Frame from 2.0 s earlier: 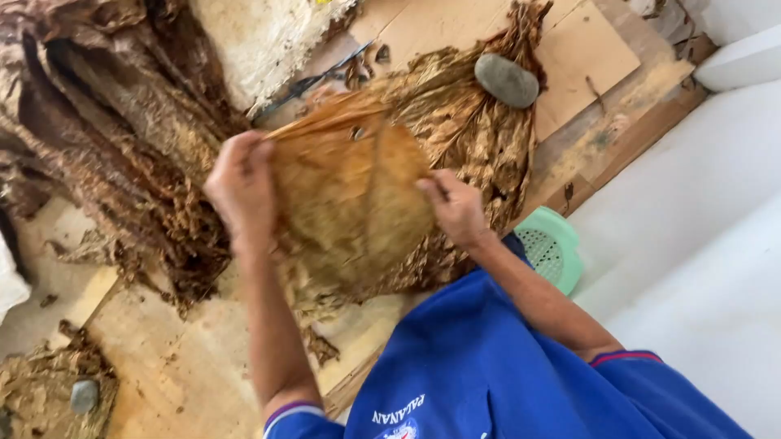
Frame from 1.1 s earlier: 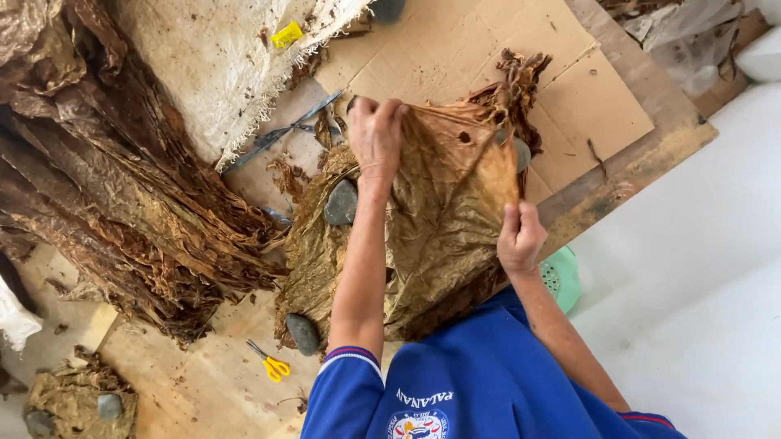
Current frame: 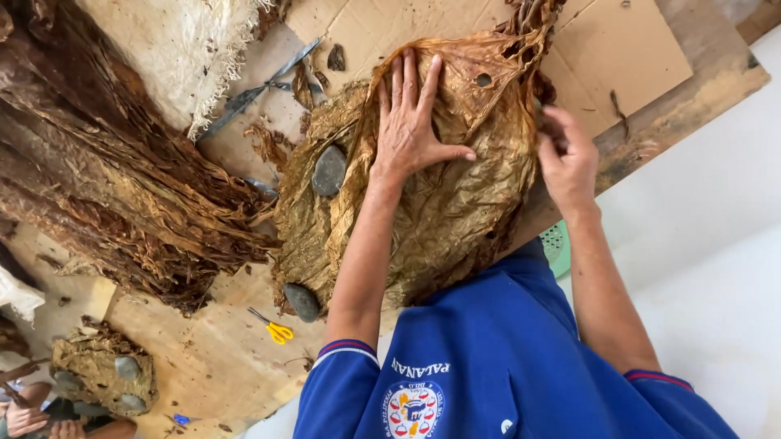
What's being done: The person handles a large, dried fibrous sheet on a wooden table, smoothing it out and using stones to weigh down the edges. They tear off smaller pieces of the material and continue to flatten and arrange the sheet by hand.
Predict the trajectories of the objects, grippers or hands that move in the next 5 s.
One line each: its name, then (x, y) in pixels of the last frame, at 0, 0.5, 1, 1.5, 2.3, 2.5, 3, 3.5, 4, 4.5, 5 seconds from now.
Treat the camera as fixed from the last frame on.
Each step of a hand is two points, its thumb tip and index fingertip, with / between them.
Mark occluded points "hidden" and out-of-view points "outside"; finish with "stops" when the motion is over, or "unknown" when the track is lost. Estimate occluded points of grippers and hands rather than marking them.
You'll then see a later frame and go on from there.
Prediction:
large dried tobacco leaf: (445, 177) (441, 185) (434, 184) (417, 192) (411, 195) (412, 190) (403, 200) (388, 223) (387, 230) (381, 243) (365, 240)
large oval grey stone: hidden hidden (594, 146) (471, 119) (479, 112) stops
left hand: (479, 159)/(433, 62) (483, 159)/(434, 60) (486, 160)/(434, 65) (411, 148)/(390, 120) (324, 124)/(326, 134) (325, 116)/(313, 121) (291, 132)/(296, 159) (272, 212)/(279, 216) (255, 202)/(266, 220) (253, 251)/(266, 247) (247, 214)/(244, 226)
right hand: (543, 134)/(544, 112) (548, 129)/(541, 94) (567, 174)/(638, 141) (475, 162)/(518, 114) (497, 229)/(499, 213) (500, 227)/(510, 234) (489, 252)/(492, 231) (449, 276)/(454, 261) (452, 281)/(460, 288) (405, 305)/(405, 303) (408, 319)/(411, 325)

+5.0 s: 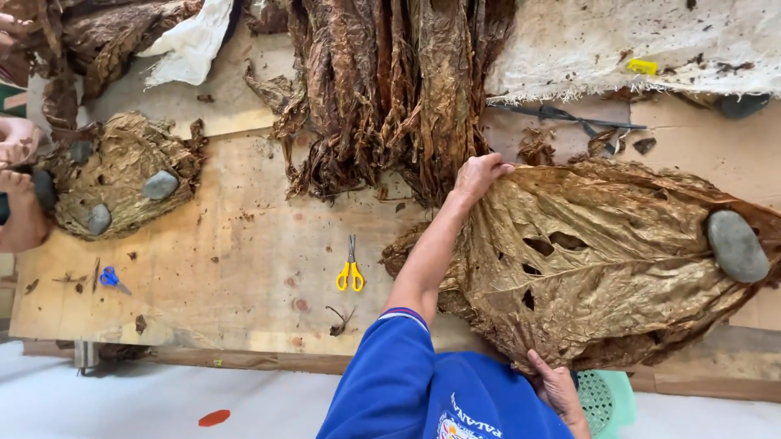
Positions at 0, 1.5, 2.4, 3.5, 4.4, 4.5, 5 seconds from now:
large dried tobacco leaf: (592, 254) (587, 259) (584, 263) (586, 270) stops
left hand: (515, 168)/(494, 174) (462, 251)/(449, 253) (448, 268)/(433, 275) (431, 263)/(417, 267) (515, 292)/(523, 264) stops
right hand: (528, 350)/(521, 359) (444, 283)/(436, 289) (437, 282)/(436, 287) (530, 318)/(541, 328) (534, 322)/(545, 325) (538, 333)/(545, 339) (543, 349)/(550, 346)

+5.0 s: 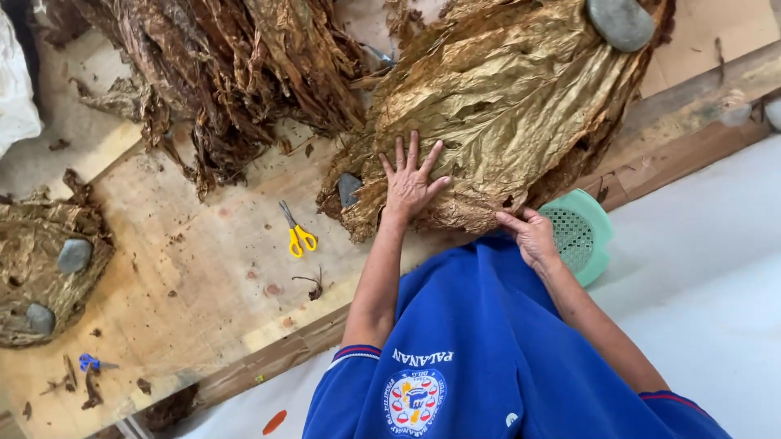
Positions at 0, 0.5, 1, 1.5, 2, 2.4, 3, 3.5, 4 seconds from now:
large dried tobacco leaf: (506, 112) (507, 106) (507, 105) (499, 113) (498, 104) (489, 106) stops
left hand: (453, 179)/(443, 143) (452, 178)/(442, 140) (453, 179)/(444, 140) (522, 210)/(518, 176) (518, 191)/(524, 159) (515, 198)/(521, 158) (514, 193)/(522, 156) (517, 208)/(523, 156) (516, 208)/(522, 157)
right hand: (499, 212)/(505, 206) (550, 164)/(557, 172) (580, 123)/(585, 129) (601, 137)/(601, 146) (520, 178)/(529, 172) (527, 196)/(534, 192) (518, 205)/(525, 201) stops

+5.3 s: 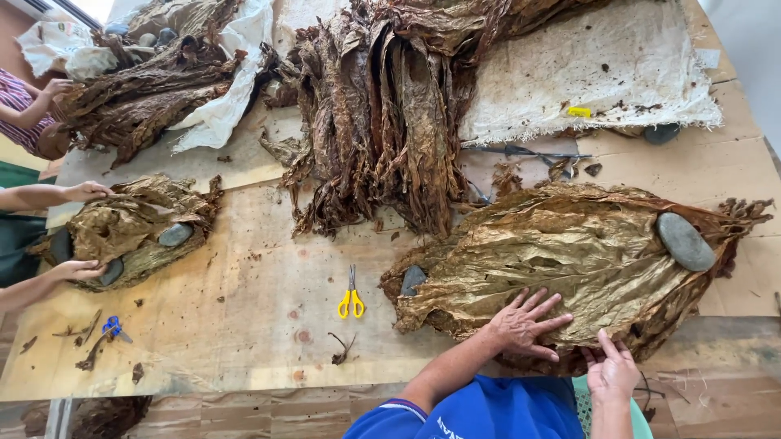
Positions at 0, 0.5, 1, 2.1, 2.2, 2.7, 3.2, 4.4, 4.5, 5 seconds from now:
right hand: (599, 329)/(611, 332) (611, 335)/(626, 336) (645, 334)/(649, 337) (668, 334)/(666, 342) (667, 337)/(665, 345) (651, 331)/(660, 341) (623, 344)/(615, 340) (561, 337)/(607, 305) stops

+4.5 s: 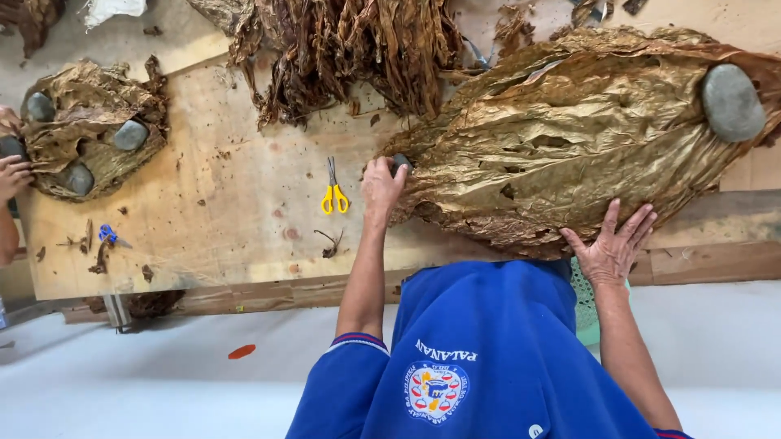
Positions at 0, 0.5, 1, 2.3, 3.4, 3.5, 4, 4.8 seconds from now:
large dried tobacco leaf: (567, 152) (567, 152) (567, 152) (583, 154) (592, 149) (589, 151) (583, 154) (580, 154)
small dark oval stone: (399, 165) (401, 165) (362, 150) (528, 222) stops
left hand: (404, 164)/(391, 162) (419, 176)/(386, 161) (376, 143)/(347, 136) (565, 85)/(552, 66) (690, 68)/(688, 48) (693, 53)/(684, 50) (673, 45)/(639, 54) (595, 47)/(578, 50)
right hand: (560, 231)/(620, 195) (563, 231)/(620, 194) (606, 225)/(636, 200) (586, 195)/(645, 166) (582, 192)/(632, 163) (583, 193)/(631, 163) (580, 196)/(628, 166) (587, 197)/(637, 165)

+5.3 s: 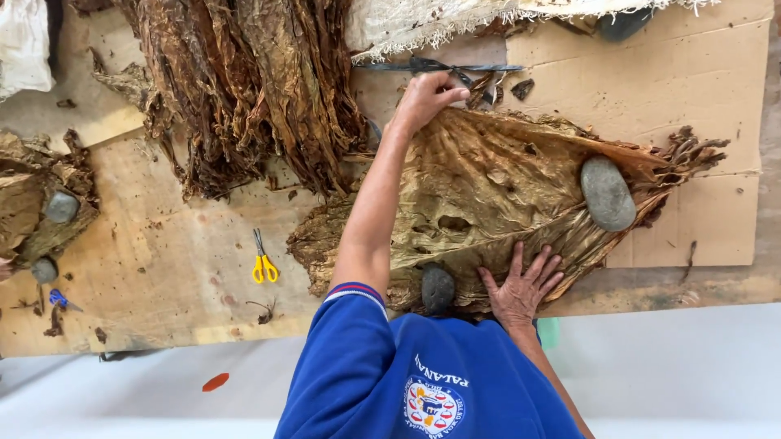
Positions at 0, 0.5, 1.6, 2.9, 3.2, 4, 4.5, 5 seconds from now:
large dried tobacco leaf: (488, 213) (473, 209) (459, 239) (470, 216) (465, 218) (446, 221) (416, 246) (407, 244)
dark grey triangular stone: hidden hidden (448, 168) (439, 161) (432, 165) stops
left hand: (473, 101)/(460, 97) (430, 130)/(424, 129) (441, 176)/(435, 161) (452, 180)/(423, 140) (367, 202)/(354, 198) (348, 205)/(346, 199) (338, 230)/(335, 220) (324, 269)/(322, 270)
right hand: (481, 267)/(521, 240) (456, 240)/(486, 200) (461, 222)/(457, 211) (432, 119)/(434, 113) (524, 158)/(536, 137) (444, 167)/(449, 155) (345, 223)/(350, 210) (330, 200)/(332, 197)

